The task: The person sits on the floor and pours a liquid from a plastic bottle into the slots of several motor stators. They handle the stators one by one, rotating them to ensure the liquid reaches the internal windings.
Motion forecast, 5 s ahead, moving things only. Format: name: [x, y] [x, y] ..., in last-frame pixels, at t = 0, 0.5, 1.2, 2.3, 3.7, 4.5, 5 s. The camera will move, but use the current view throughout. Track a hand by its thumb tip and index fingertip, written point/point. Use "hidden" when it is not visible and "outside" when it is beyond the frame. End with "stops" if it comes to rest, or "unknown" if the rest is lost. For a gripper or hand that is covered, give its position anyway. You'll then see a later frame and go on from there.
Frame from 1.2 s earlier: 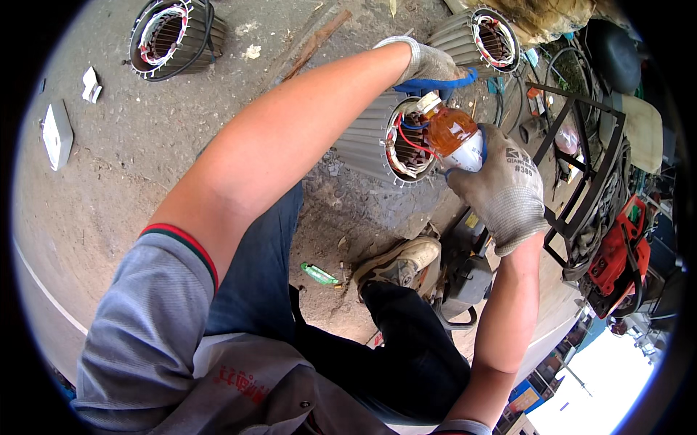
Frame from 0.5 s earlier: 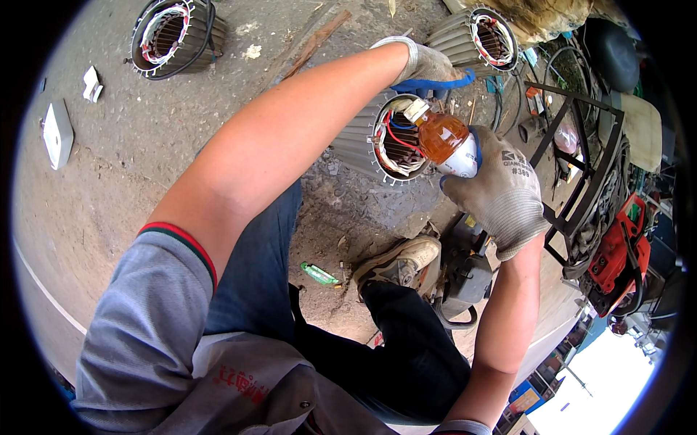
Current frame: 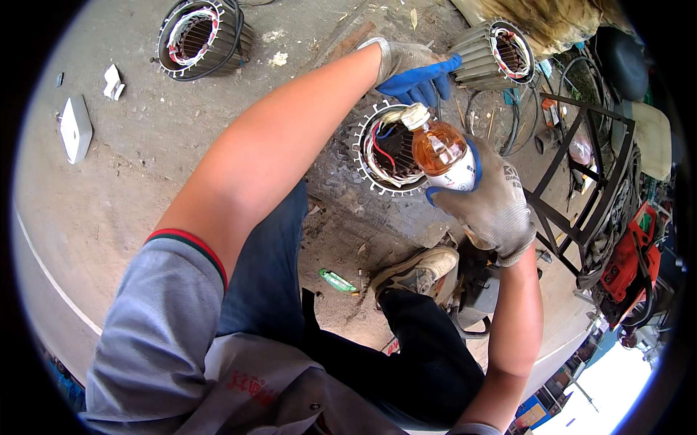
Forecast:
plastic bottle of amber liquid: [442, 153] [504, 170] [503, 157] [510, 134] [516, 144] stops
grey finned motor stator with red and white windings: [392, 149] [392, 149] [392, 149] [392, 149] [387, 146] [396, 140] [391, 135]
left hand: [465, 59]/[442, 96] [358, 40]/[357, 41] [358, 53]/[350, 51] [359, 238]/[337, 217] [353, 177]/[358, 182] [342, 144]/[340, 123] [363, 188]/[367, 124]
right hand: [440, 193]/[456, 145] [487, 184]/[502, 159] [491, 149]/[507, 147] [495, 119]/[515, 131] [431, 86]/[403, 82] [454, 145]/[426, 123] [455, 155]/[427, 130]

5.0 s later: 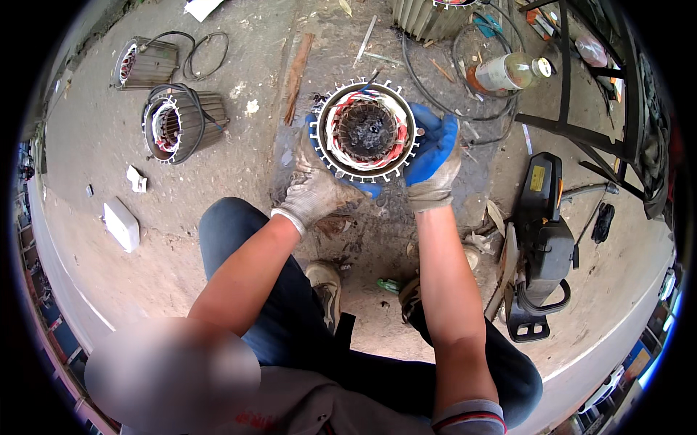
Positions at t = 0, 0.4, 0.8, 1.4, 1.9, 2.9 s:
plastic bottle of amber liquid: [505, 73] [505, 73] [507, 77] [539, 83] [546, 178] [501, 164]
grey finned motor stator with red and white windings: [365, 130] [388, 102] [389, 101] [388, 104] [403, 119] [419, 117]
left hand: [374, 190]/[351, 128] [403, 160]/[361, 84] [399, 165]/[344, 82] [400, 159]/[355, 88] [421, 177]/[364, 93] [427, 175]/[381, 90]
right hand: [452, 117]/[412, 106] [477, 91]/[456, 101] [497, 78]/[511, 78] [541, 80]/[546, 72] [537, 198]/[550, 150] [517, 201]/[525, 138]

